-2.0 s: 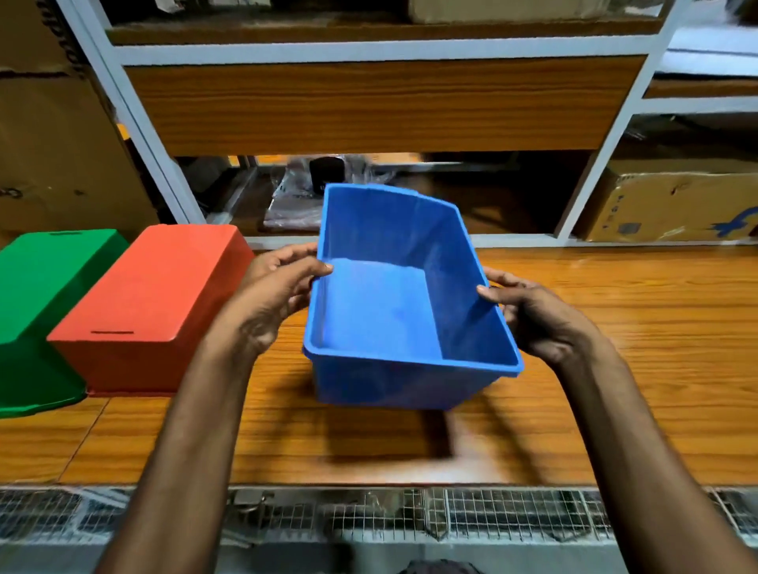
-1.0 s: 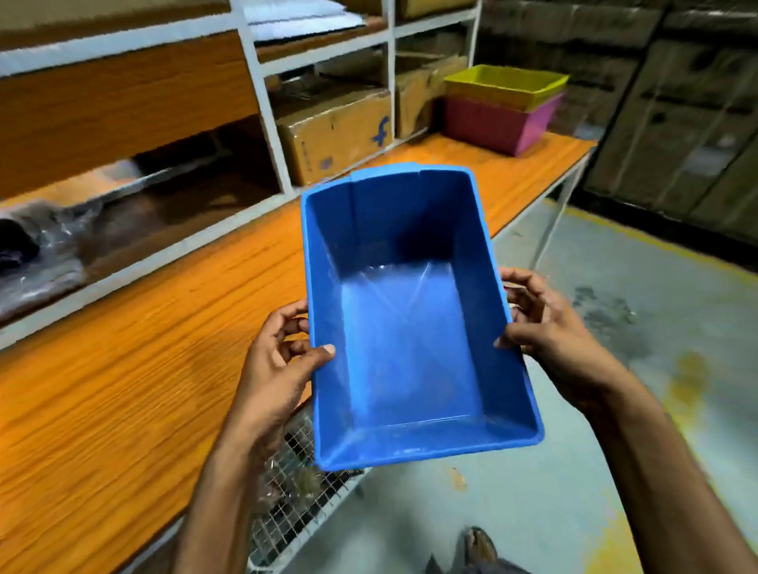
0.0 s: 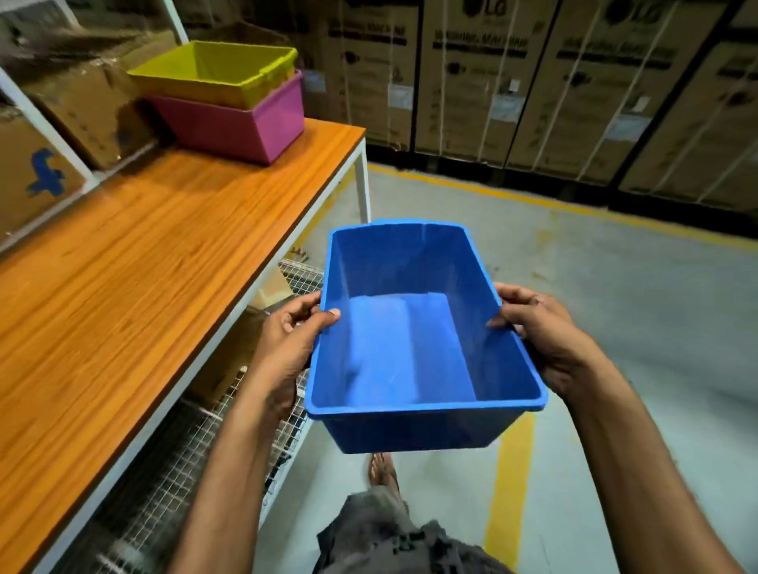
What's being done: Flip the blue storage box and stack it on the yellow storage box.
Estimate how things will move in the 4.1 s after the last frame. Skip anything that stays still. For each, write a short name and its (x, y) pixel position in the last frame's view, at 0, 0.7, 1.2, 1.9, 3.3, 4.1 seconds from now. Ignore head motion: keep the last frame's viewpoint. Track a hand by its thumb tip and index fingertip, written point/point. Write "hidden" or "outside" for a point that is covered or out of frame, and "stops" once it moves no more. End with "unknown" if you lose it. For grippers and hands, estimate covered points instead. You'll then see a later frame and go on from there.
blue plastic storage box: (415, 336) (426, 117) (416, 2) outside outside outside
left hand: (337, 309)/(337, 288) (370, 129)/(363, 105) (386, 22)/outside outside outside (196, 22)/(173, 5)
right hand: (491, 322)/(473, 286) (477, 122)/(474, 82) (464, 17)/outside outside outside outside

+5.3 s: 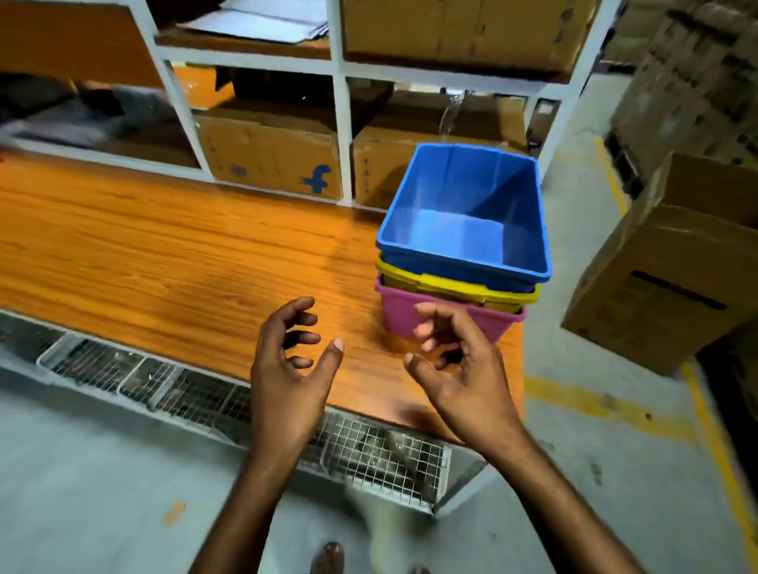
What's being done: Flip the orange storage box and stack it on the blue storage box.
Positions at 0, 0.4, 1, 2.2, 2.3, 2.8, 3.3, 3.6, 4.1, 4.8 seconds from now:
left hand: (338, 344)/(312, 301) (200, 460)/(168, 415) outside outside outside outside outside outside outside outside
right hand: (409, 360)/(416, 313) (255, 472)/(245, 425) outside outside outside outside outside outside outside outside

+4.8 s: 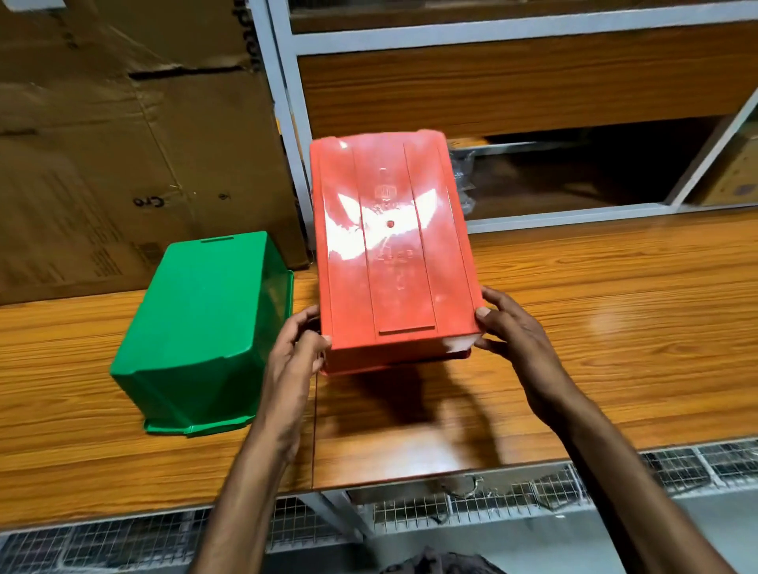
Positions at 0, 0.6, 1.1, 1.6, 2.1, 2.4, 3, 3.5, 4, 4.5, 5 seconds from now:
orange plastic storage box: (394, 251) (394, 220) (398, 218) (397, 242) (383, 297) (418, 302) (422, 298) (476, 327) (616, 397) outside outside
left hand: (325, 340)/(330, 310) (326, 299)/(333, 288) (290, 264)/(325, 268) (296, 267)/(339, 287) (273, 263)/(332, 257) (339, 286)/(348, 279) (361, 327)/(347, 290) (399, 335)/(382, 270) (537, 359)/(546, 302) outside outside
right hand: (479, 309)/(468, 286) (488, 319)/(485, 269) (517, 260)/(486, 255) (509, 253)/(487, 267) (550, 227)/(484, 249) (501, 246)/(490, 225) (475, 312)/(477, 240) (567, 358)/(576, 295) (743, 487)/outside outside outside

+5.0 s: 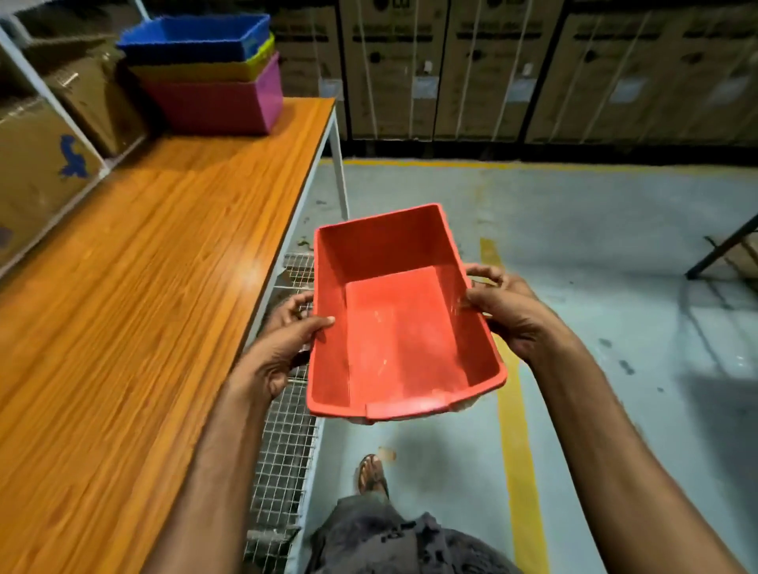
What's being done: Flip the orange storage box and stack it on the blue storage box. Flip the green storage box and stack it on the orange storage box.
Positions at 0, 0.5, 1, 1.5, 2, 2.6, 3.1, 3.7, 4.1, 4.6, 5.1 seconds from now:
orange plastic storage box: (400, 315) (412, 215) (411, 101) (332, 13) outside (128, 20) (153, 55) (169, 75) (170, 79) (169, 75) (160, 69)
left hand: (333, 320)/(323, 294) (356, 198)/(352, 165) (389, 76)/(379, 47) outside outside outside outside (178, 0)/(176, 2) (185, 11)/(178, 17) (190, 12)/(177, 14) outside
right hand: (465, 312)/(454, 279) (465, 201)/(466, 160) (471, 71)/(469, 28) outside outside outside outside outside outside outside outside

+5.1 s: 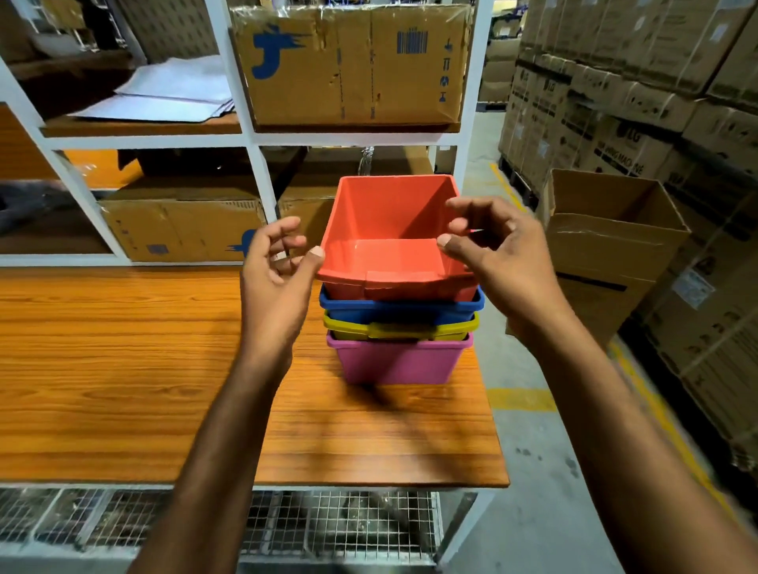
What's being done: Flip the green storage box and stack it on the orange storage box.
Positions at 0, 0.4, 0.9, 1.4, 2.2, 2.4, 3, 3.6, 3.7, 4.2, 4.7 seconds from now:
left hand: (314, 255)/(293, 223) (240, 423)/(210, 383) outside outside outside outside outside outside outside outside outside
right hand: (443, 243)/(447, 211) (305, 426)/(305, 384) outside outside outside outside outside outside outside outside outside

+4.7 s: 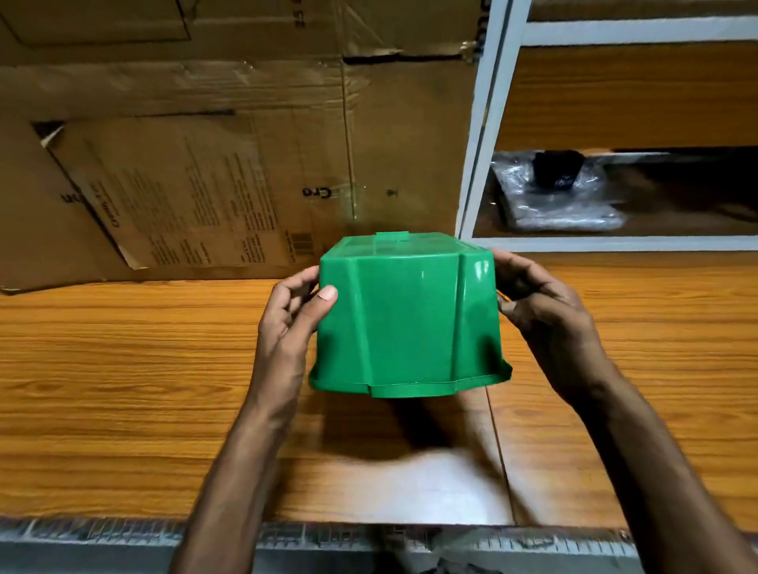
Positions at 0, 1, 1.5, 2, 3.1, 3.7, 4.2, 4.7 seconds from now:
green plastic storage box: (409, 315) (408, 244) (406, 255) (454, 261) (651, 308) (756, 377) outside outside
left hand: (334, 299)/(326, 277) (352, 257)/(326, 224) (337, 280)/(328, 253) (378, 281)/(371, 253) (681, 271)/(664, 231) (688, 345)/(694, 323) outside outside
right hand: (508, 314)/(482, 262) (509, 242)/(499, 215) (490, 286)/(493, 209) (531, 288)/(545, 212) outside outside outside unknown

